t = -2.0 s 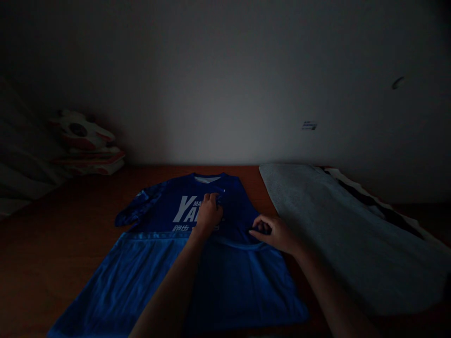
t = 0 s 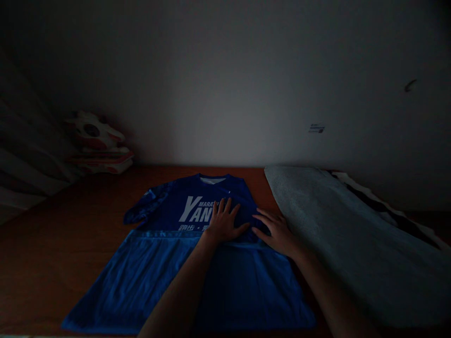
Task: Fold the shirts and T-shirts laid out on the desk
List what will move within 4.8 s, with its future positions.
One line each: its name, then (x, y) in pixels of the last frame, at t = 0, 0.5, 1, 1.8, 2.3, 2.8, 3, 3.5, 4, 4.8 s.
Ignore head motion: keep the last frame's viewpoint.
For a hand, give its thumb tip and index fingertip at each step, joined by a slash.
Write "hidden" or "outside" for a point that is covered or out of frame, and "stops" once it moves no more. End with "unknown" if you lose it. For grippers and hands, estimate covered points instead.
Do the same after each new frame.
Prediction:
left hand: (249, 224)/(240, 205) (222, 217)/(221, 206) (191, 204)/(193, 201) (145, 197)/(143, 192) (139, 207)/(140, 207) (168, 181)/(172, 183) (173, 215)/(172, 205) (158, 225)/(167, 211) (150, 228)/(162, 213) (151, 227)/(161, 220)
right hand: (253, 228)/(251, 216) (253, 229)/(252, 216) (217, 213)/(215, 208) (215, 217)/(212, 214) (214, 216)/(212, 214) (216, 215)/(212, 213) (215, 215)/(212, 213) (205, 205)/(208, 205) (205, 196)/(206, 199) (181, 219)/(182, 210)

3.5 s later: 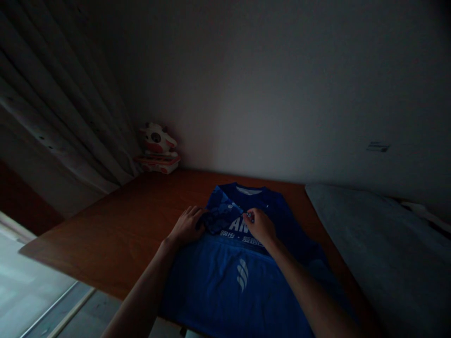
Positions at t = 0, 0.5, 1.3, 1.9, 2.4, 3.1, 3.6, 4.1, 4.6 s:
blue printed T-shirt: (240, 253) (240, 255) (241, 258) (241, 258) (241, 258) (241, 258) (241, 258) (244, 269) (249, 279)
left hand: (203, 225)/(211, 214) (196, 227)/(206, 214) (197, 226)/(205, 222) (214, 204)/(218, 198) (231, 202)/(226, 192) (218, 223)/(220, 218) (186, 230)/(181, 222) (185, 242)/(185, 235) unknown
right hand: (246, 215)/(247, 214) (243, 206)/(244, 209) (224, 224)/(224, 215) (219, 238)/(219, 228) (221, 240)/(218, 228) (233, 224)/(233, 228) (292, 246)/(293, 244) (330, 285)/(332, 289) (369, 299)/(356, 289)

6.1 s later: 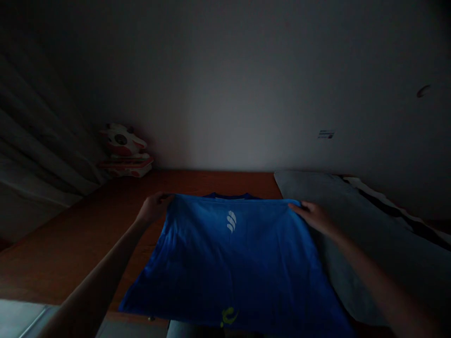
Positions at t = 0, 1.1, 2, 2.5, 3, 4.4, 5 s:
blue printed T-shirt: (233, 258) (228, 247) (228, 247) (229, 252) (270, 233) (349, 230) (349, 230)
left hand: (175, 198)/(174, 199) (207, 207)/(201, 198) (193, 205)/(189, 203) (192, 206)/(193, 206) (234, 164)/(232, 164) (214, 210)/(213, 203) (217, 213)/(214, 206)
right hand: (288, 206)/(294, 215) (256, 210)/(262, 201) (264, 209)/(266, 205) (265, 212)/(264, 210) (325, 232)/(327, 231) (253, 211)/(255, 202) (250, 213)/(250, 207)

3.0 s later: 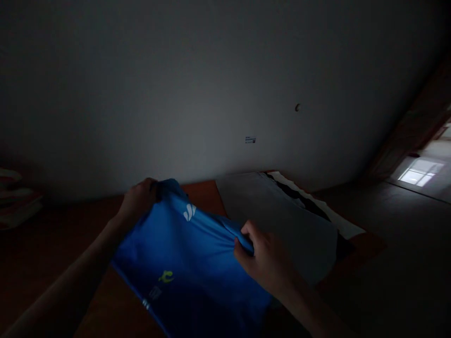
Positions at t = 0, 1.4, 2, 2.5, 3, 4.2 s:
blue printed T-shirt: (185, 263) (268, 223) stops
left hand: (157, 185)/(157, 184) (140, 246)/(141, 236) (145, 248)/(144, 238) stops
right hand: (236, 241)/(239, 239) (189, 230)/(193, 219) (187, 234)/(190, 226) stops

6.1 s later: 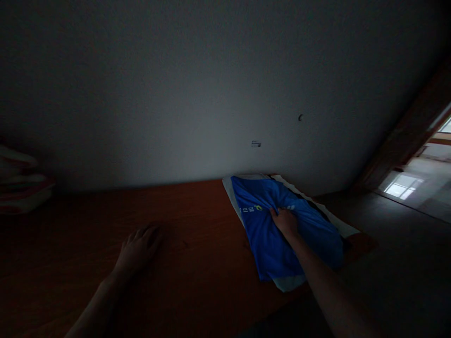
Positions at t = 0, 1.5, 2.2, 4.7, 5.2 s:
blue printed T-shirt: (278, 223) (145, 236) (29, 253) stops
light grey shirt: (288, 283) (288, 283) (288, 283) (177, 249) (165, 259)
left hand: (157, 236)/(156, 228) (144, 238)/(147, 220) (61, 257)/(58, 242) (167, 245)/(161, 218) (142, 226)/(148, 230)
right hand: (270, 208)/(273, 213) (192, 231)/(193, 224) (193, 230)/(194, 223) (191, 227)/(195, 222) (193, 246)/(195, 222)

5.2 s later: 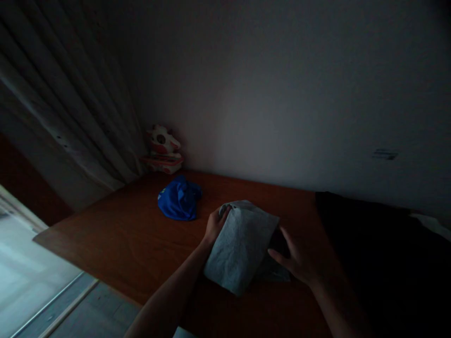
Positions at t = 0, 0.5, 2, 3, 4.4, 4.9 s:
light grey shirt: (242, 244) (202, 189) (174, 196) stops
black shirt: (388, 263) (388, 263) (432, 298) (365, 224) (250, 222) (160, 186)
left hand: (232, 208)/(233, 213) (183, 150)/(186, 160) (255, 234)/(256, 237) (253, 227)/(244, 200) (241, 232)/(244, 209) (170, 197)/(153, 178)
right hand: (269, 248)/(272, 224) (271, 238)/(278, 220) (413, 262)/(427, 284) (381, 165)/(327, 165) (314, 225)/(311, 230) (301, 228)/(298, 234)

